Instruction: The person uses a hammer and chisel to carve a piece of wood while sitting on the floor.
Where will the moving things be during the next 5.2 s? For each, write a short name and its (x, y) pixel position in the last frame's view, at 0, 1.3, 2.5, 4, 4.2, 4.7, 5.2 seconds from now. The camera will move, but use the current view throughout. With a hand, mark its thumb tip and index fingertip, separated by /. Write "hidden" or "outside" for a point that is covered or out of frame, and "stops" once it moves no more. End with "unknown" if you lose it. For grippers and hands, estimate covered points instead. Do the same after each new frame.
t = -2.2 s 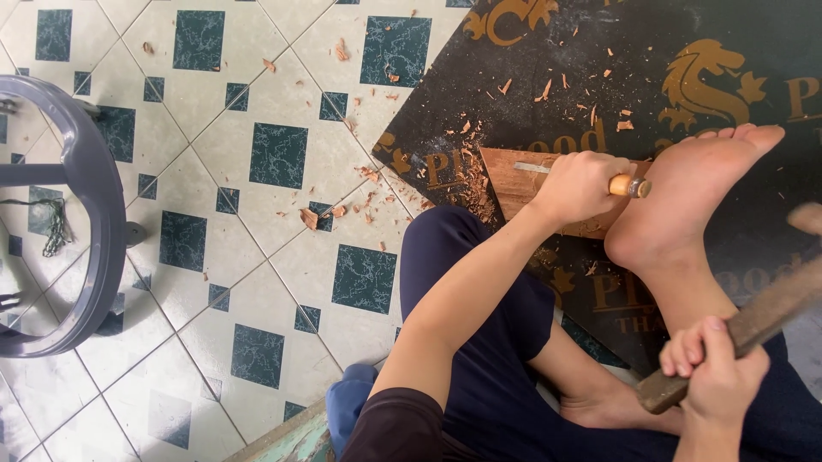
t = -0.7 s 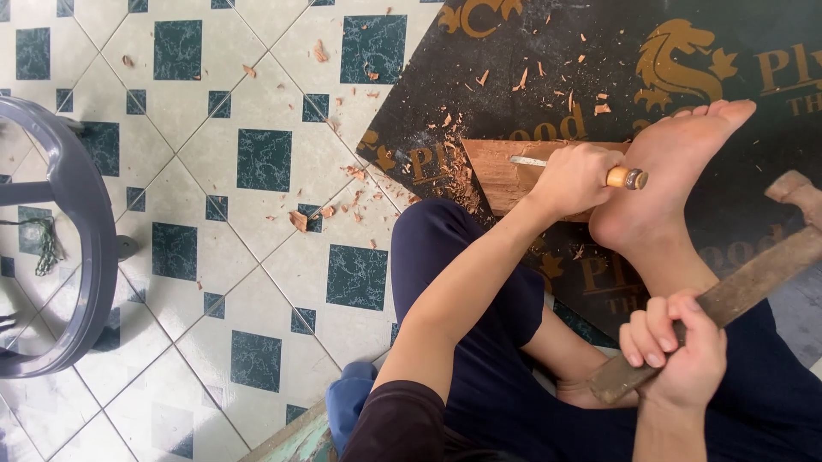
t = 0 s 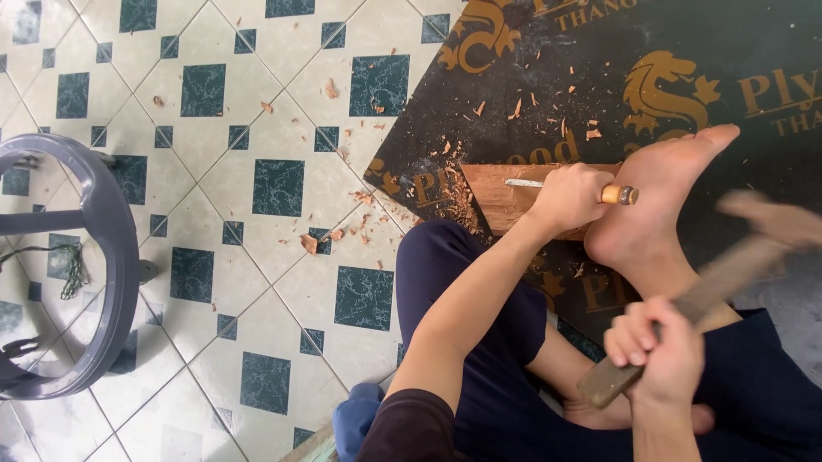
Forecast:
claw hammer with wooden handle: (719, 282) (706, 276) (653, 255) (686, 249) (705, 263) (640, 247) (662, 246)
chisel with wooden handle: (573, 190) (557, 181) (555, 177) (550, 174) stops
left hand: (600, 196)/(595, 198) (588, 187)/(585, 185) (581, 185)/(577, 186) (578, 180)/(576, 178) (585, 183)/(580, 180) (578, 182)/(575, 181) (569, 181)/(569, 181)
right hand: (646, 305)/(654, 319) (654, 302)/(653, 306) (612, 294)/(611, 295) (639, 281)/(640, 290) (656, 291)/(658, 297) (621, 282)/(619, 287) (621, 279)/(621, 281)

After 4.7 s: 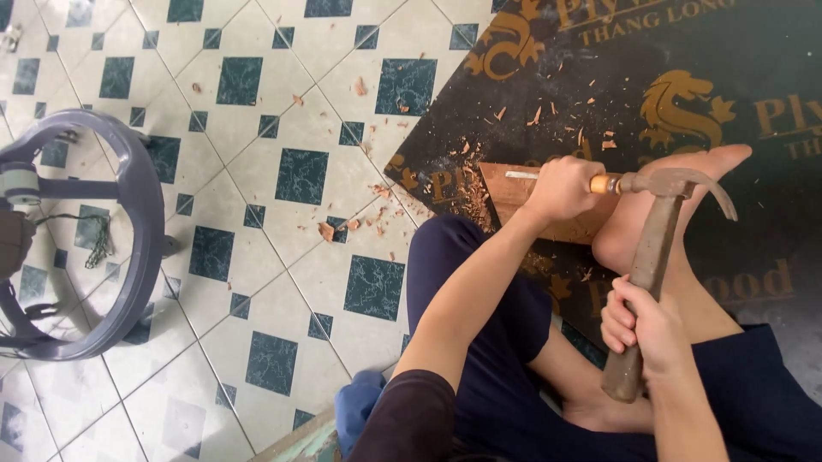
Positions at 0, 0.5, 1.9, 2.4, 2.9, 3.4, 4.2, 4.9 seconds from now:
claw hammer with wooden handle: (652, 250) (675, 250) (712, 253) (735, 260) (731, 279) (612, 245) (770, 354) (775, 360)
chisel with wooden handle: (564, 180) (565, 177) (551, 174) (547, 174) (545, 179) (536, 177) (562, 194) (520, 177)
left hand: (595, 189)/(592, 188) (585, 188)/(586, 188) (575, 189)/(576, 185) (572, 189)/(575, 185) (569, 191)/(572, 187) (563, 194)/(563, 188) (590, 206)/(586, 206) (561, 199)/(543, 174)
right hand: (632, 284)/(630, 288) (633, 280)/(633, 282) (657, 290)/(657, 302) (664, 289)/(667, 289) (644, 292)/(649, 301) (594, 271)/(607, 304) (722, 356)/(716, 359) (726, 362)/(719, 371)

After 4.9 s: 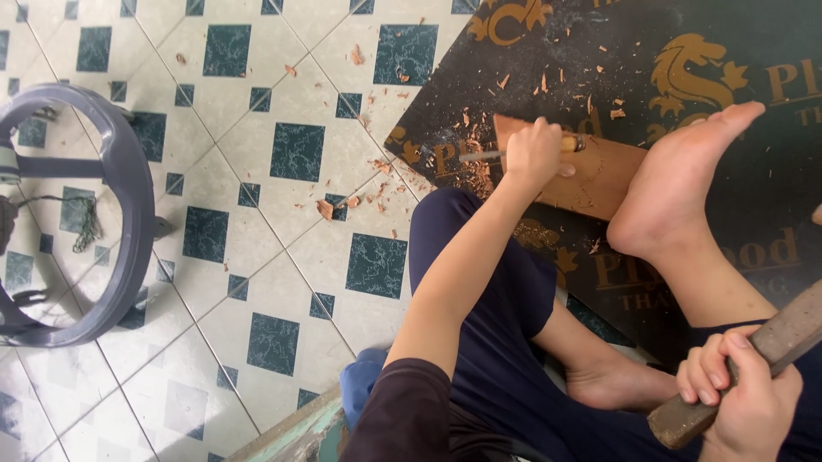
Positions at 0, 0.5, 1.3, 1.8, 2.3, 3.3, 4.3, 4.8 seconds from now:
claw hammer with wooden handle: (790, 334) (797, 341) (738, 280) (736, 281) (738, 283) (700, 251) (699, 233) (747, 255)
chisel with wooden handle: (524, 150) (547, 173) (610, 172) (604, 166) (598, 166) (603, 170) (568, 154) (580, 165)
reddish-brown wood block: (569, 168) (581, 192) (569, 192) stops
left hand: (567, 172)/(549, 146) (584, 194)/(567, 174) (637, 186)/(647, 180) (659, 197)/(632, 177) (629, 177)/(625, 174) (626, 180)/(624, 179) (595, 163)/(595, 159) (609, 175)/(608, 174)
right hand: (738, 337)/(731, 346) (748, 339)/(743, 338) (692, 300)/(684, 309) (688, 301)/(682, 311) (689, 303)/(683, 313) (669, 278)/(667, 291) (661, 264)/(662, 264) (705, 274)/(701, 283)

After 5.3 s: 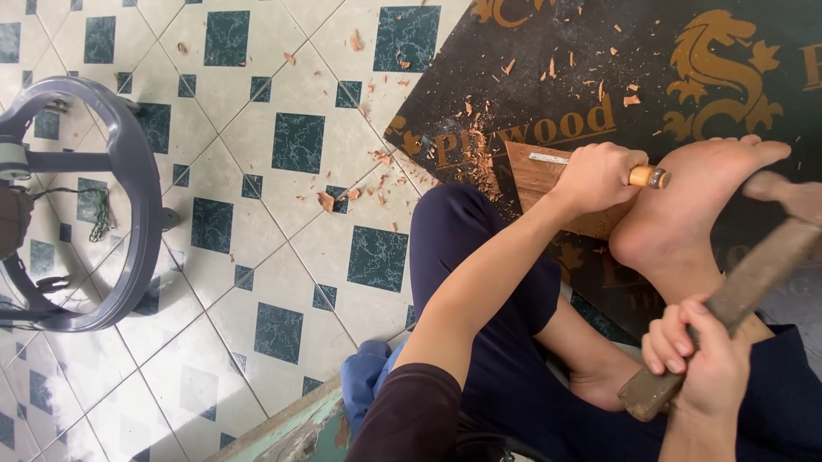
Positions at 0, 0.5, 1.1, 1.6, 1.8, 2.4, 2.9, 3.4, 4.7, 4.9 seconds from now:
claw hammer with wooden handle: (751, 280) (782, 304) (678, 258) (668, 262) (685, 261) (680, 265) (708, 273) (721, 271) (710, 278) (744, 288)
chisel with wooden handle: (598, 168) (591, 169) (584, 167) (565, 168) (569, 166) (588, 174) stops
left hand: (634, 180)/(627, 179) (624, 178)/(620, 176) (618, 181)/(615, 178) (598, 175)/(600, 167) (596, 176)/(603, 174) (622, 187)/(618, 185) (612, 184)/(611, 180) (619, 192)/(618, 187) (625, 189)/(622, 184) (623, 187)/(622, 182)
right hand: (694, 305)/(689, 304) (714, 308)/(712, 317) (645, 293)/(643, 289) (632, 278)/(639, 316) (642, 285)/(639, 294) (643, 300)/(640, 302) (668, 297)/(670, 318) (663, 300)/(660, 302) (652, 302)/(651, 306) (673, 300)/(668, 310)

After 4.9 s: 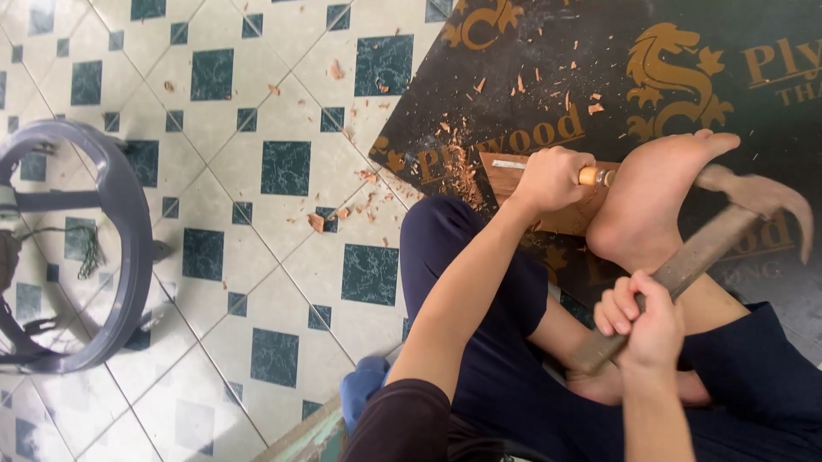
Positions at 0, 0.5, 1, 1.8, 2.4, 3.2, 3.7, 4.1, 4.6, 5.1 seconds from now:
claw hammer with wooden handle: (694, 259) (642, 244) (631, 259) (708, 262) (721, 258) (708, 243) (731, 263) (728, 258) (716, 248) (707, 249)
chisel with wooden handle: (554, 171) (554, 170) (540, 169) (568, 179) (556, 169) (547, 164) (548, 164) (550, 164) (546, 168) (571, 183)
left hand: (585, 181)/(584, 177) (580, 182)/(576, 176) (567, 178)/(570, 175) (600, 192)/(593, 194) (586, 174)/(583, 173) (571, 172)/(572, 168) (573, 173)/(575, 169) (581, 172)/(579, 169) (571, 173)/(571, 170) (605, 197)/(597, 196)
right hand: (635, 277)/(631, 286) (614, 272)/(618, 297) (613, 290)/(609, 290) (654, 293)/(655, 290) (667, 287)/(666, 289) (658, 273)/(657, 275) (677, 279)/(675, 285) (677, 287)/(674, 293) (655, 270)/(653, 284) (659, 287)/(657, 282)

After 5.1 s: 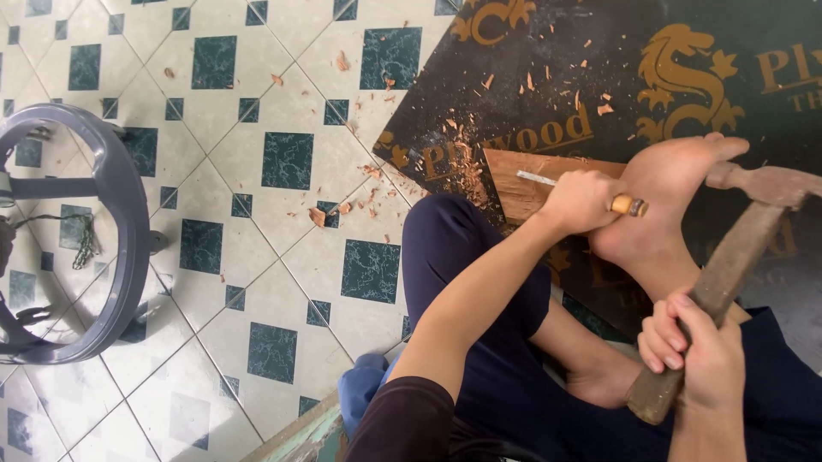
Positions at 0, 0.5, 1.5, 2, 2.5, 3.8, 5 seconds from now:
claw hammer with wooden handle: (728, 266) (743, 293) (692, 285) (730, 268) (779, 268) (701, 276) (709, 281)
chisel with wooden handle: (583, 191) (579, 185) (579, 189) (575, 176) (566, 172) (571, 183) (577, 179)
left hand: (618, 206)/(609, 206) (609, 197)/(604, 196) (611, 194)/(615, 191) (609, 183)/(607, 180) (601, 177)/(598, 175) (606, 198)/(612, 189) (618, 182)/(611, 184)
right hand: (675, 303)/(674, 298) (690, 318)/(689, 331) (659, 311)/(658, 319) (686, 294)/(685, 302) (714, 291)/(715, 301) (660, 309)/(658, 305) (654, 307)/(652, 315)

